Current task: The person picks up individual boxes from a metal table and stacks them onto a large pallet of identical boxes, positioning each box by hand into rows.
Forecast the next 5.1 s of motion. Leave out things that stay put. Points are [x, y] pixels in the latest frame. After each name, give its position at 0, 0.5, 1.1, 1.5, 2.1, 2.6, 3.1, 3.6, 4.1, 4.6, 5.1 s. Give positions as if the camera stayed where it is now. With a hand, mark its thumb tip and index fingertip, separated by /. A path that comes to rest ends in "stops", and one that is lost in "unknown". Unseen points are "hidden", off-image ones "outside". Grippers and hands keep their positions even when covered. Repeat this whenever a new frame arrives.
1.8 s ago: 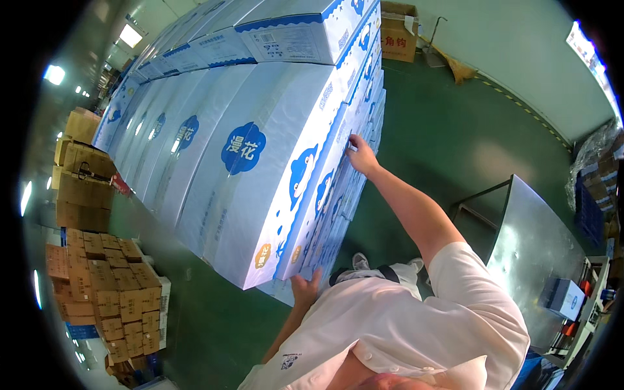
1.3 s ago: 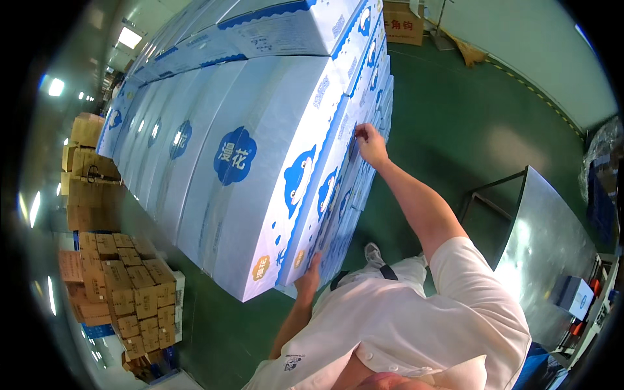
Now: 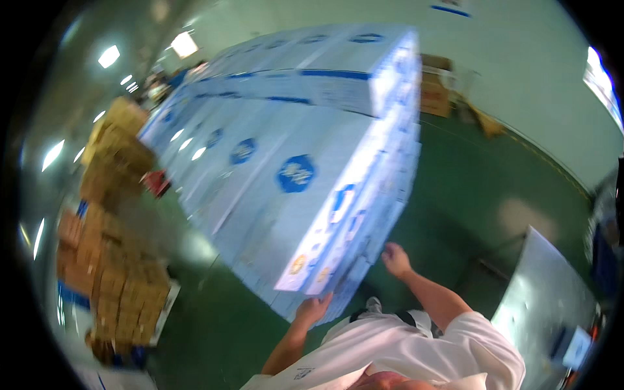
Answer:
light blue dolphin-print box: [571, 347] [571, 347] [570, 328] [568, 329] [535, 319] [513, 314] [478, 257] [189, 93] [167, 134] stops
left hand: [330, 296]/[325, 300] [371, 305]/[363, 307] [417, 297]/[410, 296] [414, 301]/[407, 299] [454, 291]/[441, 298] [498, 298]/[485, 286] [469, 308]/[472, 239] [104, 202]/[105, 198] [236, 260]/[233, 252] [399, 293]/[399, 275] [410, 304]/[408, 294]
right hand: [384, 255]/[388, 245] [470, 326]/[469, 325] [547, 326]/[551, 328] [531, 324]/[547, 325] [487, 324]/[506, 315] [537, 326]/[526, 336] [523, 272]/[508, 266] [244, 41]/[273, 11] [339, 199]/[326, 171] [423, 306]/[427, 299] [469, 312]/[470, 313]

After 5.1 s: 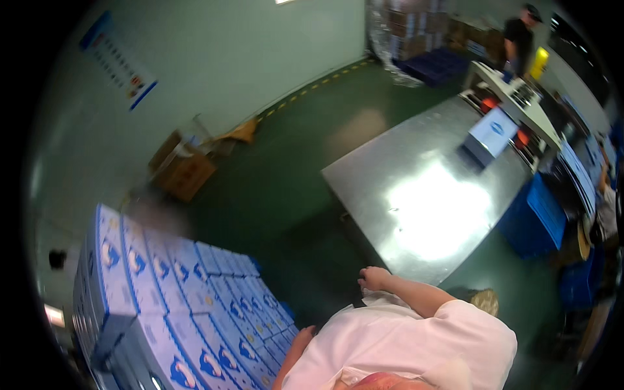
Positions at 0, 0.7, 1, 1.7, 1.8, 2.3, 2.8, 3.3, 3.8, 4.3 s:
light blue dolphin-print box: [490, 136] [472, 153] [460, 163] [384, 250] [389, 246] [278, 283] outside outside stops
left hand: [321, 332]/[314, 326] [324, 312]/[318, 312] [325, 319]/[319, 318] [323, 265]/[342, 261] [337, 262]/[342, 262] [259, 349]/[202, 331] unknown
right hand: [360, 281]/[365, 277] [452, 180]/[460, 169] [435, 189]/[448, 173] [422, 216]/[433, 210] [422, 211]/[433, 218] [345, 216]/[338, 223] [160, 379]/[123, 345] outside/[159, 389] [307, 306]/[309, 301] [357, 281]/[360, 276]

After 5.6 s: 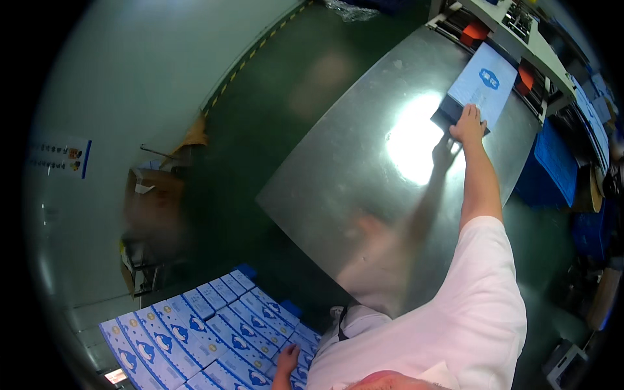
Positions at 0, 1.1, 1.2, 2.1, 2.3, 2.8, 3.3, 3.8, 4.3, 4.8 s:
light blue dolphin-print box: [480, 89] [326, 302] [319, 310] outside outside stops
light blue dolphin-print box: hidden [481, 108] [481, 108] [481, 108] [481, 108] [481, 108] [481, 108] [481, 108] [481, 108] [479, 90]
left hand: [298, 348]/[295, 347] [280, 312]/[300, 302] [292, 323]/[279, 308] outside outside outside [329, 371]/[331, 370] [308, 346]/[310, 344] [303, 343]/[303, 343] [303, 351]/[301, 350]
right hand: [457, 127]/[470, 104] [375, 243]/[390, 242] [370, 241]/[385, 241] unknown

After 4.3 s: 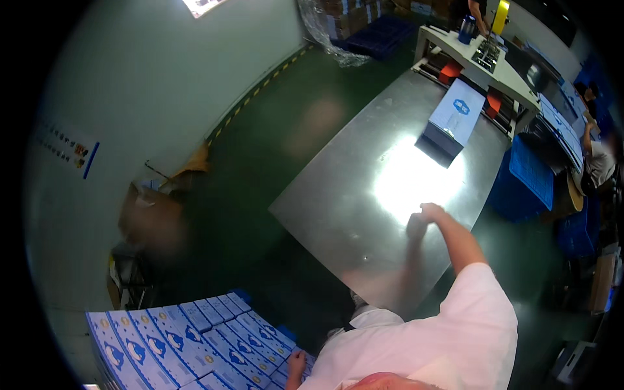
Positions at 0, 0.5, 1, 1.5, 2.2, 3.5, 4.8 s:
light blue dolphin-print box: [451, 121] [453, 113] [450, 121] [387, 240] [291, 342] hidden hidden
left hand: [305, 351]/[305, 353] [306, 359]/[303, 360] [306, 351]/[304, 352] [321, 301]/[326, 303] [286, 359]/[247, 346] outside unknown
right hand: [417, 215]/[422, 209] [444, 143]/[452, 127] [433, 160]/[446, 142] [362, 305]/[358, 282] [337, 243]/[342, 236] outside [280, 334]/[277, 327]

